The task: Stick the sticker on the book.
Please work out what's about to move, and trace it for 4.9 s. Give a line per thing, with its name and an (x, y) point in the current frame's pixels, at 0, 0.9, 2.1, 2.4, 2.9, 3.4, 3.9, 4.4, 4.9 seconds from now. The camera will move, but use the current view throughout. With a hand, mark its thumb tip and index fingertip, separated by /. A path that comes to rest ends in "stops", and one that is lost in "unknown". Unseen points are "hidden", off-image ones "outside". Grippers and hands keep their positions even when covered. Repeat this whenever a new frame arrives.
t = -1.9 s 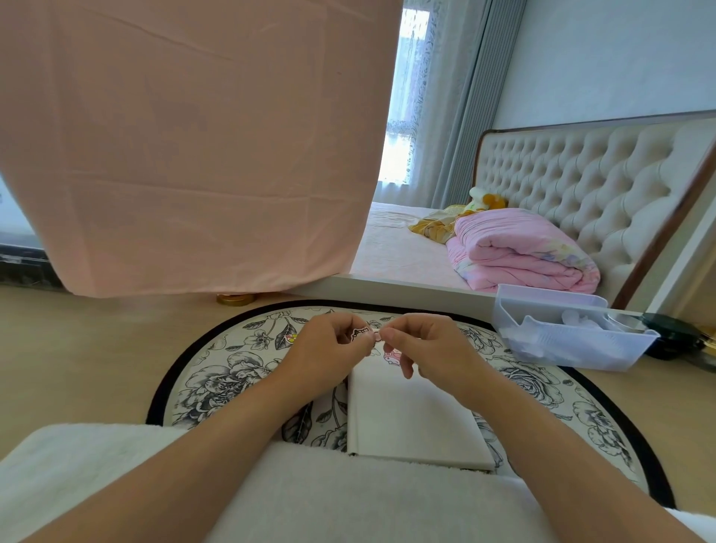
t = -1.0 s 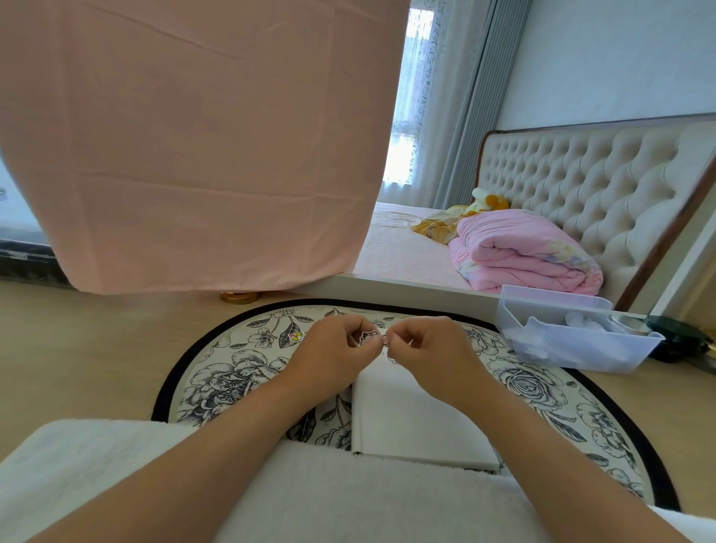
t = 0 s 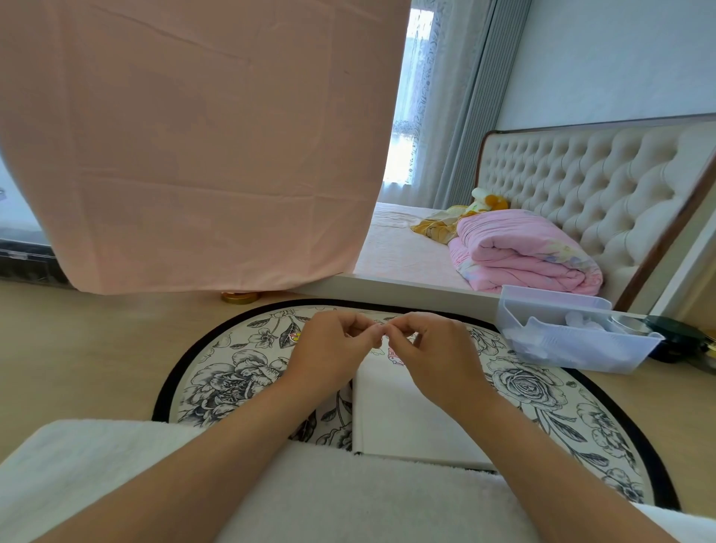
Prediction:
white cartoon sticker with black outline: (380, 326) (384, 333) (383, 325) (389, 319) (400, 308) (472, 300) (483, 314) (424, 324) (384, 325)
small sticker backing paper: hidden hidden hidden hidden hidden (488, 299) (542, 309) hidden hidden
left hand: (384, 324)/(384, 335) (384, 329)/(382, 344) (378, 321)/(381, 334) (383, 317)/(382, 330) (386, 313)/(404, 313) (458, 298)/(457, 311) (472, 315)/(475, 330) (404, 322)/(413, 334) (364, 306)/(379, 330)
right hand: (387, 325)/(381, 336) (391, 334)/(382, 346) (392, 323)/(383, 336) (384, 320)/(380, 321) (404, 307)/(398, 316) (490, 290)/(489, 299) (545, 305)/(542, 296) (417, 322)/(420, 315) (391, 326)/(394, 330)

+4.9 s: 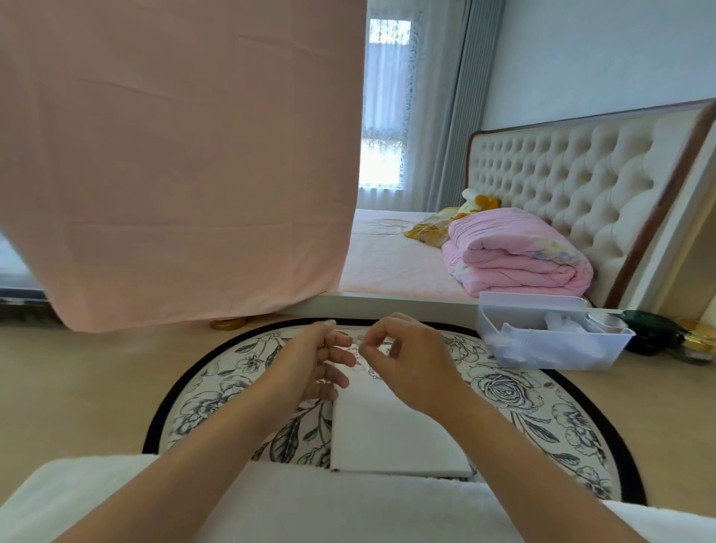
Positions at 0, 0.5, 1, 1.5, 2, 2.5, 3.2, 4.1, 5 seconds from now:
white cartoon sticker with black outline: (357, 345) (343, 347) (349, 359) (360, 372) (353, 379) stops
left hand: (337, 328)/(353, 350) (332, 348)/(334, 357) (343, 356)/(342, 365) (352, 389)/(350, 350) (355, 391)/(349, 347) (352, 389)/(354, 381) (350, 392)/(355, 389) (349, 391)/(353, 372) (353, 396)/(350, 389)
right hand: (364, 345)/(367, 349) (350, 347)/(354, 350) (355, 354)/(359, 356) (363, 371)/(371, 369) (352, 374)/(363, 379) (365, 369)/(374, 383) (375, 397)/(354, 379) (370, 400)/(357, 371) (368, 410)/(365, 388)

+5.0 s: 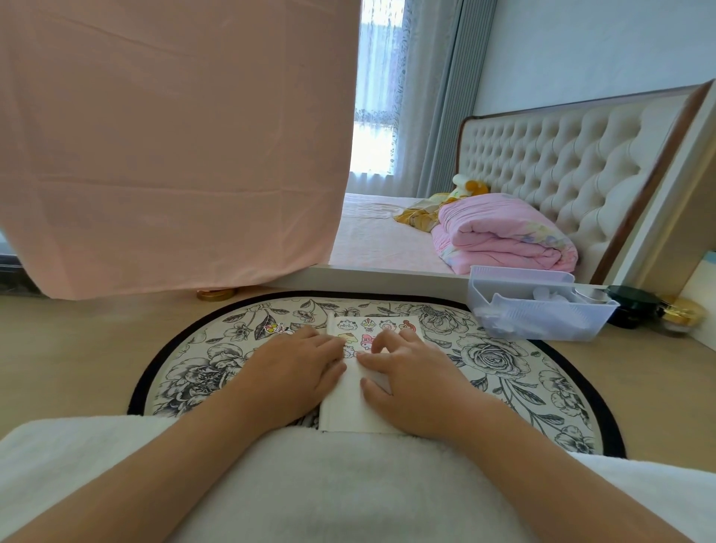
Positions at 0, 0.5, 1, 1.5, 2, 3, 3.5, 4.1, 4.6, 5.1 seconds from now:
pink cartoon sticker: hidden hidden hidden (303, 334) (301, 312) (330, 341) (328, 339) (323, 333) (325, 335) (327, 340)
left hand: (345, 360)/(341, 356) (301, 322)/(306, 306) (277, 330)/(280, 317) (268, 326)/(286, 315) (305, 314)/(302, 308) (341, 339)/(342, 344) (339, 337)/(343, 346) (336, 331)/(338, 338) (336, 333)/(338, 344) (338, 341)/(341, 350)
right hand: (360, 373)/(357, 355) (357, 335)/(346, 323) (290, 330)/(299, 339) (296, 332)/(300, 335) (301, 307)/(301, 310) (349, 338)/(344, 343) (346, 331)/(351, 341) (341, 325)/(342, 338) (344, 329)/(342, 339) (348, 338)/(342, 351)

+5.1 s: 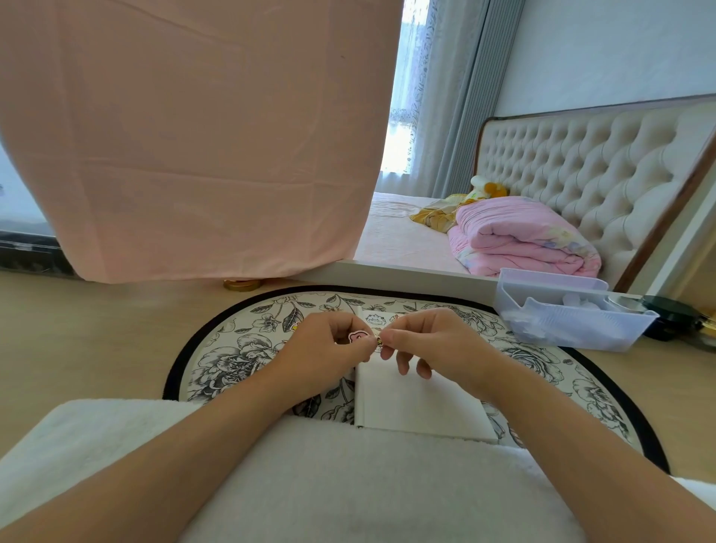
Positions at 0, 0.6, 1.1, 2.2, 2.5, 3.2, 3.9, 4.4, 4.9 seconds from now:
pink cartoon sticker: (361, 336) (356, 332) (360, 335) (372, 325) (371, 326) (375, 314) (457, 279) (495, 297) (457, 300)
small sticker backing paper: hidden hidden hidden hidden hidden hidden (465, 280) (541, 293) hidden
left hand: (373, 337)/(375, 347) (365, 335)/(370, 344) (369, 337)/(373, 344) (377, 322)/(376, 334) (370, 323)/(372, 333) (370, 317)/(374, 326) (451, 280)/(449, 288) (486, 297)/(490, 310) (439, 293)/(446, 310)
right hand: (382, 334)/(376, 347) (376, 328)/(377, 342) (379, 334)/(375, 345) (378, 318)/(372, 331) (377, 321)/(374, 334) (381, 313)/(376, 318) (466, 276)/(465, 287) (552, 285)/(545, 286) (450, 306)/(451, 294)

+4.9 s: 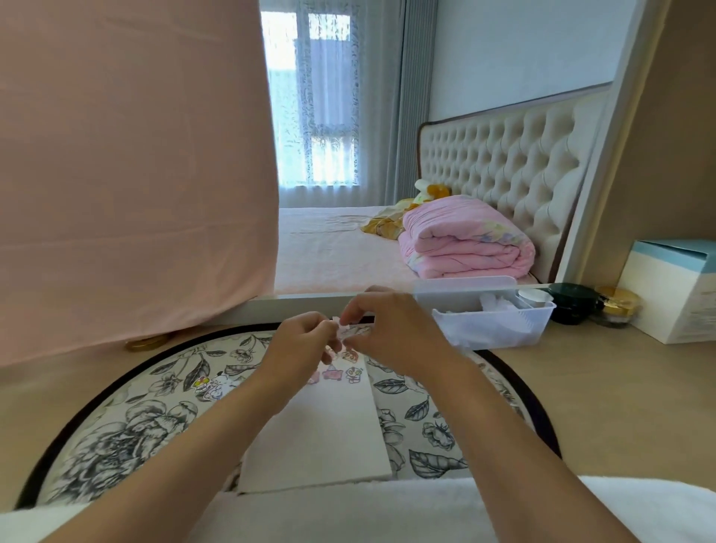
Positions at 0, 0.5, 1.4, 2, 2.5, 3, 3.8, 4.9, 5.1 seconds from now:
pink cartoon sticker: (349, 330) (291, 345) (287, 368) (311, 391) (311, 393) (308, 398) (314, 400) (306, 398) (306, 398)
left hand: (332, 325)/(339, 342) (269, 329)/(285, 350) (277, 360)/(273, 372) (293, 400)/(296, 370) (294, 399)/(298, 369) (289, 404)/(306, 401) (296, 425)/(321, 391) (287, 423)/(299, 398) (294, 425)/(315, 404)
right hand: (342, 338)/(339, 326) (291, 342)/(296, 344) (285, 362)/(290, 363) (308, 390)/(315, 395) (297, 388)/(316, 397) (300, 393)/(316, 393) (328, 411)/(317, 395) (321, 420)/(318, 397) (322, 420)/(309, 388)

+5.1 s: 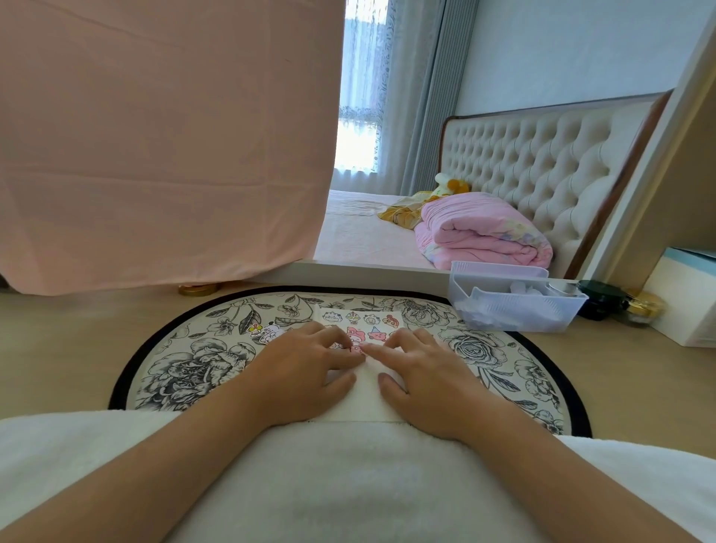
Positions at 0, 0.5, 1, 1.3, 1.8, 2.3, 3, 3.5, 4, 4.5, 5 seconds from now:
white cartoon sticker with red accents: (272, 331) (272, 331) (272, 331) (272, 331) (272, 331) (272, 331) (276, 309) (279, 310) (296, 309) (352, 326) (375, 317)
left hand: (356, 369)/(368, 356) (357, 366)/(360, 350) (355, 365)/(358, 342) (353, 357)/(352, 341) (251, 323)/(262, 312) (258, 326)/(271, 317) (287, 313)/(287, 314) (269, 307)/(282, 288) (292, 306)/(289, 304) (345, 316)/(351, 326) (374, 305)/(372, 295)
right hand: (378, 369)/(362, 342) (384, 369)/(370, 352) (378, 371)/(364, 350) (380, 364)/(370, 344) (285, 322)/(283, 318) (273, 344)/(282, 329) (276, 310)/(284, 309) (290, 312)/(290, 302) (307, 307)/(305, 310) (362, 319)/(359, 325) (379, 309)/(375, 312)

